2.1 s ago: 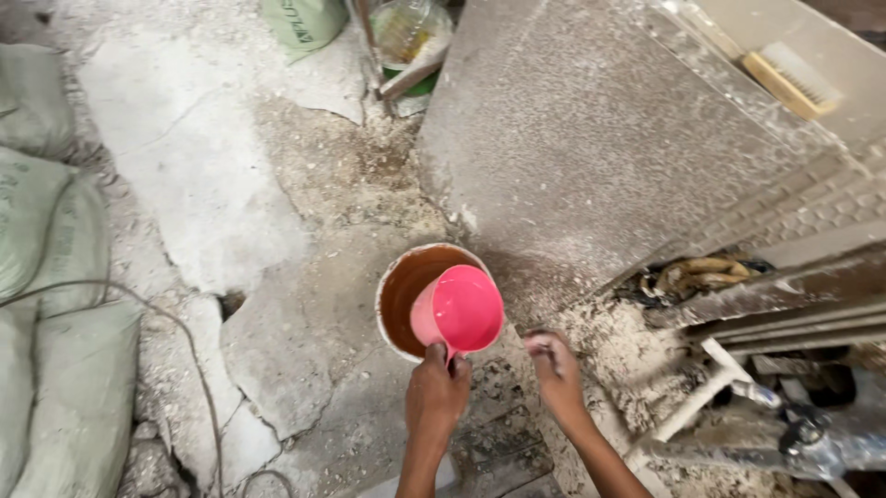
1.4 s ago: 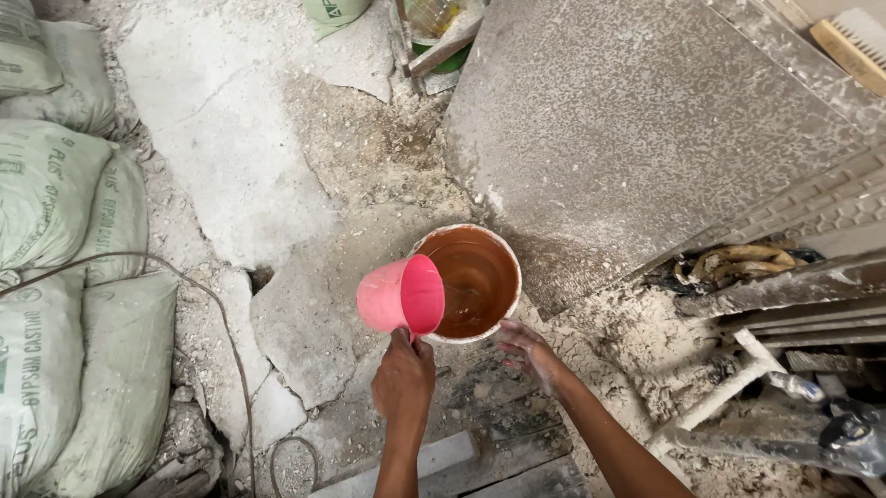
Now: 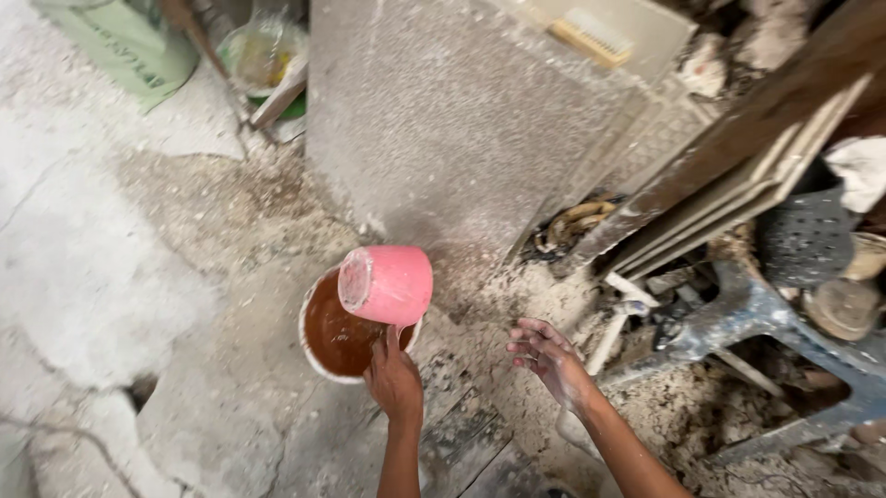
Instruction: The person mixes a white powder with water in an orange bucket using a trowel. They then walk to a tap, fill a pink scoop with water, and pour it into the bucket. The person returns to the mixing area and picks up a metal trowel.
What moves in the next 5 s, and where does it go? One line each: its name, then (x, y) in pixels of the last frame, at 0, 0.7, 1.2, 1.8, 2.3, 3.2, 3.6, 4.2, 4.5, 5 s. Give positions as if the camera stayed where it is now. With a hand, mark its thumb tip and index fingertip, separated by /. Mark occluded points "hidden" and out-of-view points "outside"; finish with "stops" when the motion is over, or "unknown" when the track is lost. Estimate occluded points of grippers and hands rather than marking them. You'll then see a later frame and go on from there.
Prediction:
pink plastic scoop: (385, 285) (681, 9) (676, 22) (676, 22) (676, 22) (676, 22) (676, 22) hidden hidden hidden
orange bucket with white-crusted rim: (353, 329) (353, 329) (353, 329) (354, 324) (360, 412) hidden hidden hidden hidden outside
left hand: (401, 349)/(390, 321) (575, 66)/(607, 12) (345, 244)/(314, 227) (333, 294)/(327, 297) (325, 412)/(319, 428) unknown
right hand: (531, 335)/(520, 321) (585, 380)/(567, 355) (465, 337)/(454, 336) (425, 320)/(429, 325) (484, 365)/(489, 372) (198, 120)/(242, 120) outside outside outside outside

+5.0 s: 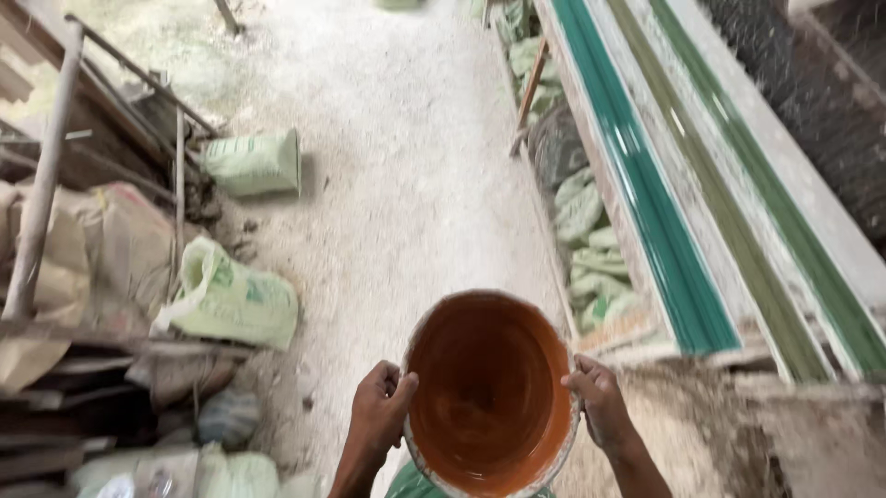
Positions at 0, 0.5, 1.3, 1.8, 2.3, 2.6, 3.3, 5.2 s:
orange bucket with white-crusted rim: (489, 393) (473, 204) (447, 28) outside outside outside outside (425, 21)
left hand: (413, 372)/(405, 388) (415, 184)/(409, 195) (405, 5)/(399, 14) outside outside outside outside (411, 6)/(413, 9)
right hand: (565, 375)/(555, 365) (531, 196)/(542, 202) (493, 36)/(504, 38) outside outside outside (451, 4)/(455, 10) (448, 22)/(449, 38)

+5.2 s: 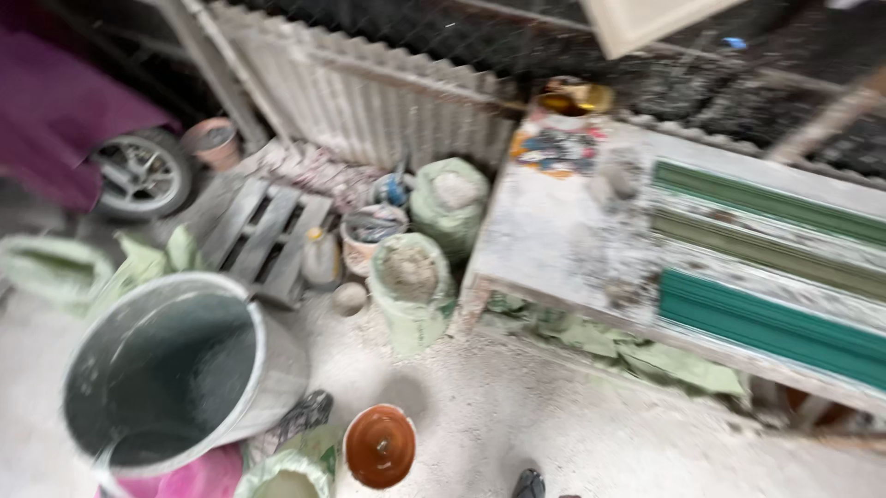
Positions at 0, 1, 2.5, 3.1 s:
flat metal trowel: (622, 174) (622, 174) (572, 210) (560, 220)
left hand: (395, 483)/(381, 469) (563, 274)/(552, 258) (550, 234)/(534, 236) (520, 232)/(523, 237)
right hand: (540, 459)/(541, 457) (681, 381)/(671, 372) (566, 239)/(559, 244) (551, 238)/(560, 247)

